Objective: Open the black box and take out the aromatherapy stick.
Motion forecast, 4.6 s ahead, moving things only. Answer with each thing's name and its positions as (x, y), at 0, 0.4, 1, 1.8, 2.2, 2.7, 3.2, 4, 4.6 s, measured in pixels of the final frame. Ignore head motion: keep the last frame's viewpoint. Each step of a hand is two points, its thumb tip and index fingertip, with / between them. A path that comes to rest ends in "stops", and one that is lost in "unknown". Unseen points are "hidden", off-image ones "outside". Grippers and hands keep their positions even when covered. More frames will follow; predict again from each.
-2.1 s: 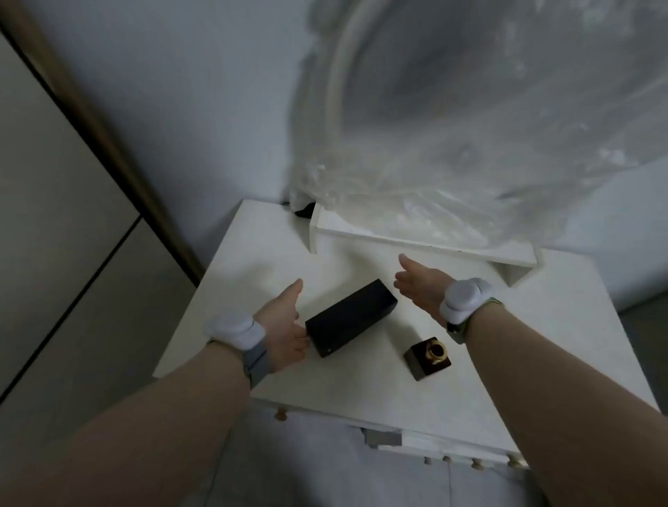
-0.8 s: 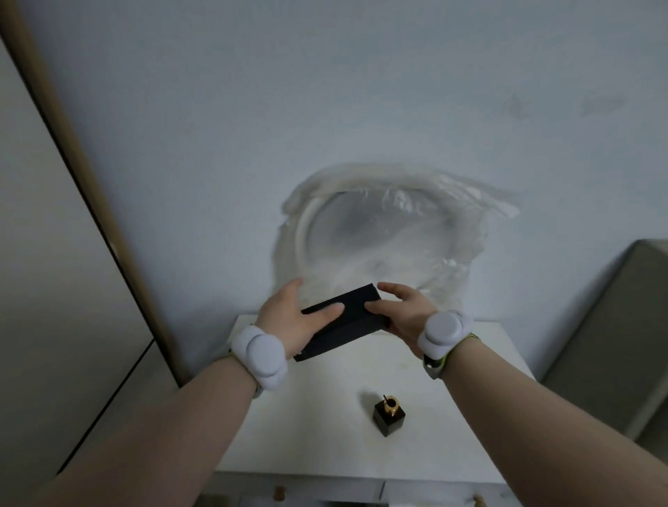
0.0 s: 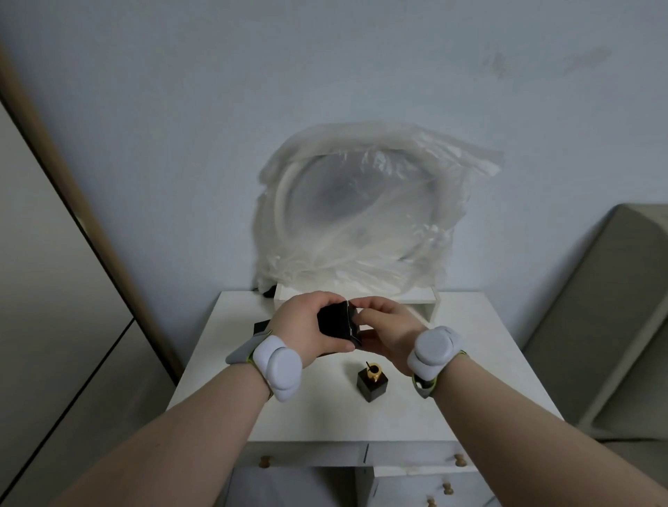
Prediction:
long black cardboard box: (324, 324) (320, 355) (308, 419) (310, 443) (304, 441) (276, 403) (294, 407) (316, 414) (305, 427)
thin black reed stick: hidden hidden hidden hidden hidden hidden hidden (351, 446) (362, 383)
left hand: (355, 346)/(348, 300) (345, 374)/(339, 332) (334, 418)/(320, 375) (335, 435)/(322, 375) (330, 429)/(310, 369) (322, 410)/(350, 376) (337, 415)/(361, 402) (334, 417)/(329, 363) (325, 403)/(304, 356)
right hand: (355, 322)/(345, 310) (339, 348)/(338, 342) (360, 374)/(347, 374) (357, 409)/(338, 397) (350, 440)/(334, 438) (352, 391)/(342, 384) (348, 403)/(348, 390) (353, 401)/(352, 390) (407, 349)/(404, 355)

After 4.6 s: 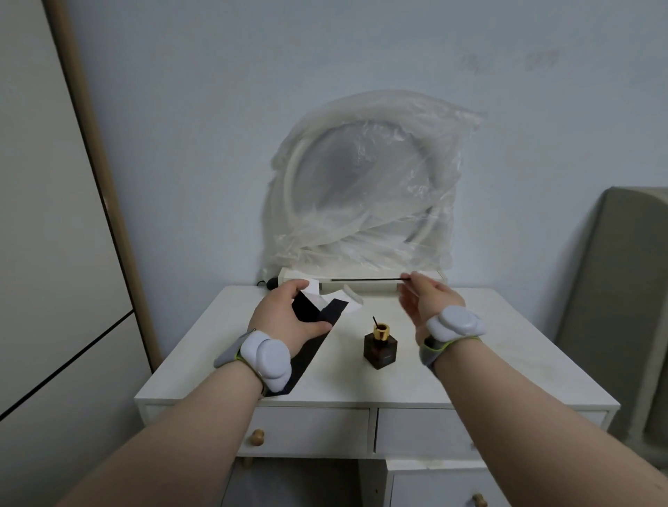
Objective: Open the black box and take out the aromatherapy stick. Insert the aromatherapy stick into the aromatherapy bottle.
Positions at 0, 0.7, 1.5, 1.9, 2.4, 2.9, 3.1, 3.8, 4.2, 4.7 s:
long black cardboard box: (308, 340) (303, 344) (301, 324) (273, 266) (279, 294) (286, 320) (284, 323) (313, 321) (312, 325) (307, 325)
thin black reed stick: (367, 279) (415, 322) (378, 311) (394, 304) stops
thin black reed stick: hidden hidden hidden (344, 297) (348, 324) (343, 328) (341, 328) (387, 303) (420, 326) (408, 309)
left hand: (329, 323)/(308, 280) (325, 323)/(301, 286) (322, 330)/(305, 284) (327, 294)/(352, 267) (324, 329)/(350, 294) (333, 331)/(339, 283) (332, 333)/(337, 285) (327, 336)/(316, 289) (327, 340)/(317, 295) (322, 341)/(312, 294)
right hand: (413, 274)/(410, 276) (453, 313)/(450, 315) (372, 278)/(370, 267) (355, 289)/(348, 284) (353, 319)/(348, 317) (349, 324)/(346, 327) (351, 322)/(351, 323) (423, 299)/(420, 301) (455, 319)/(451, 321) (436, 288)/(431, 292)

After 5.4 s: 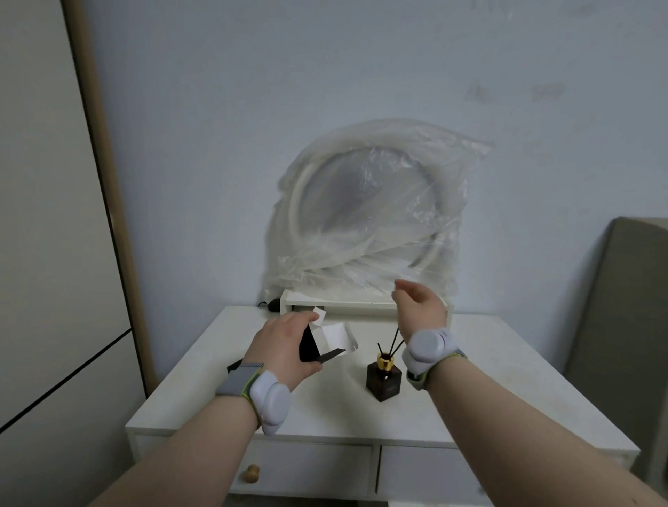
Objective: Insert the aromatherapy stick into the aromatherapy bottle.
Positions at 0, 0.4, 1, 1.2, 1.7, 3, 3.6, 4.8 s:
long black cardboard box: (308, 345) (289, 298) (310, 313) (307, 318) (341, 332) (305, 344) (301, 344) (328, 370)
thin black reed stick: hidden (356, 312) (372, 359) (370, 356) (376, 340) (419, 346) (393, 332) hidden
left hand: (324, 360)/(318, 309) (337, 313)/(353, 273) (344, 368)/(380, 339) (345, 376)/(380, 331) (356, 349)/(348, 298) (323, 351)/(305, 307) (316, 351)/(299, 306) (353, 350)/(316, 292)
right hand: (397, 294)/(394, 282) (382, 303)/(367, 298) (370, 353)/(369, 350) (368, 356)/(369, 358) (385, 338)/(384, 345) (447, 340)/(444, 342) (401, 313)/(397, 313) (351, 328)/(344, 327)

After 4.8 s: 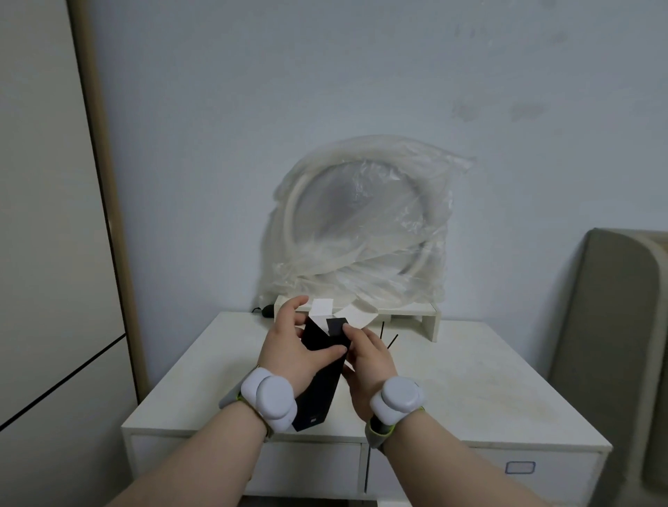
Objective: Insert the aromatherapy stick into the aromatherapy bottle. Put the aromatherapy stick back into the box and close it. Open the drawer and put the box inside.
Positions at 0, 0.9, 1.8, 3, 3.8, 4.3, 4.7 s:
long black cardboard box: (320, 368) (324, 375) (328, 382) (331, 360) (300, 403) (264, 441) (279, 424)
left hand: (344, 349)/(310, 295) (350, 372)/(332, 340) (353, 371)/(343, 341) (284, 335)/(277, 324) (233, 385)/(253, 381) (196, 425)/(220, 419) (205, 458)/(227, 454)
right hand: (343, 329)/(336, 328) (351, 352)/(345, 336) (350, 353)/(345, 345) (368, 343)/(364, 342) (333, 397)/(328, 393) (304, 428)/(293, 421) (321, 417)/(309, 414)

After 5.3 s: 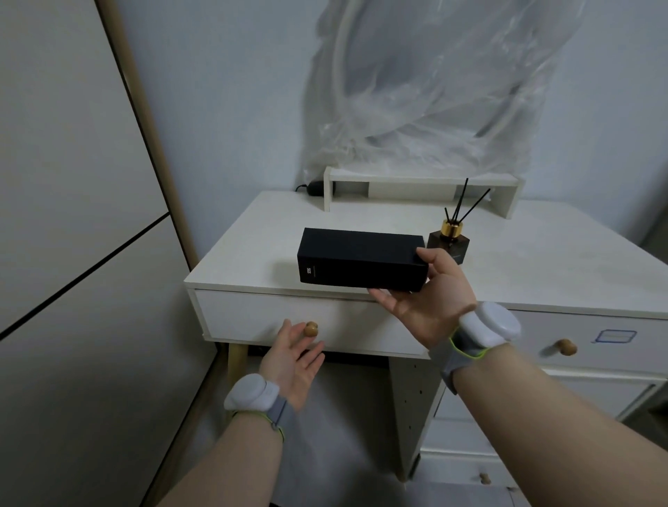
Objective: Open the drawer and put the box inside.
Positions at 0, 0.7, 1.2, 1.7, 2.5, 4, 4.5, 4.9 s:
long black cardboard box: (362, 259) (366, 280) (363, 326) (366, 340) (331, 271) (330, 350) stops
white drawer with wooden knob: (312, 323) (307, 349) (297, 399) (297, 410) stops
left hand: (291, 320)/(311, 323) (264, 345)/(306, 355) (247, 388)/(296, 407) (219, 341)/(267, 344) (179, 212)/(255, 253) (260, 271)/(282, 337) (248, 263)/(269, 325) (224, 235)/(258, 290)
right hand: (409, 252)/(397, 249) (415, 266)/(399, 265) (424, 303)/(407, 303) (428, 310)/(412, 313) (425, 242)/(374, 265) (388, 296)/(360, 343) (399, 290)/(383, 337) (436, 265)/(409, 294)

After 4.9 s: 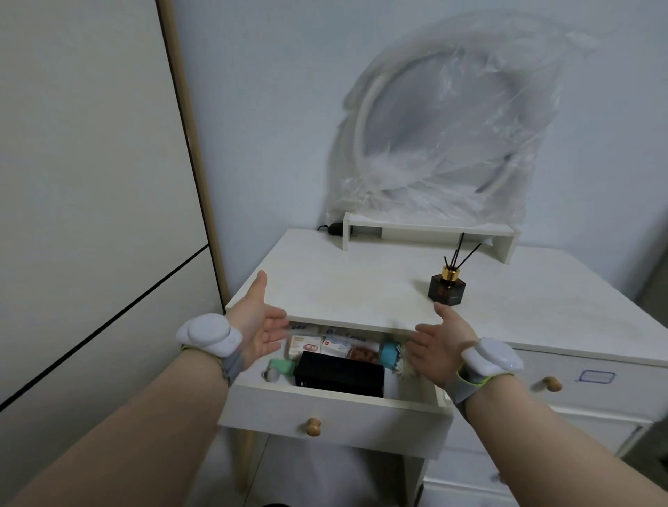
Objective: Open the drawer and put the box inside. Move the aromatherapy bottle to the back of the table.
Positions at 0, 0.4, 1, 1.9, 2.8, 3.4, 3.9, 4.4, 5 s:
dark aromatherapy bottle with gold collar: (447, 289) (447, 289) (447, 289) (447, 289) (447, 289) (447, 289) (447, 289) (447, 287) (473, 264)
white drawer with wooden knob: (315, 420) (315, 420) (330, 416) (325, 375) (332, 340) (355, 322) stops
thin black reed stick: (458, 250) (458, 250) (458, 250) (458, 250) (458, 250) (458, 250) (458, 250) (454, 252) (481, 231)
thin black reed stick: (469, 256) (469, 256) (469, 256) (469, 256) (469, 256) (469, 256) (469, 256) (464, 258) (489, 236)
thin black reed stick: (452, 259) (452, 259) (452, 259) (452, 259) (452, 259) (452, 259) (452, 259) (448, 258) (474, 235)
left hand: (268, 274)/(287, 317) (301, 297)/(283, 265) (330, 407)/(324, 351) (335, 349)/(328, 302) (340, 320)/(333, 284) (400, 258)/(401, 265) (448, 290)/(427, 274) (448, 298)/(435, 280) (471, 275)/(472, 259)
right hand: (430, 304)/(410, 327) (397, 304)/(399, 280) (374, 436)/(381, 372) (375, 379)/(374, 337) (370, 322)/(368, 290) (442, 256)/(435, 255) (479, 283)/(474, 284) (463, 285)/(456, 290) (485, 263)/(481, 270)

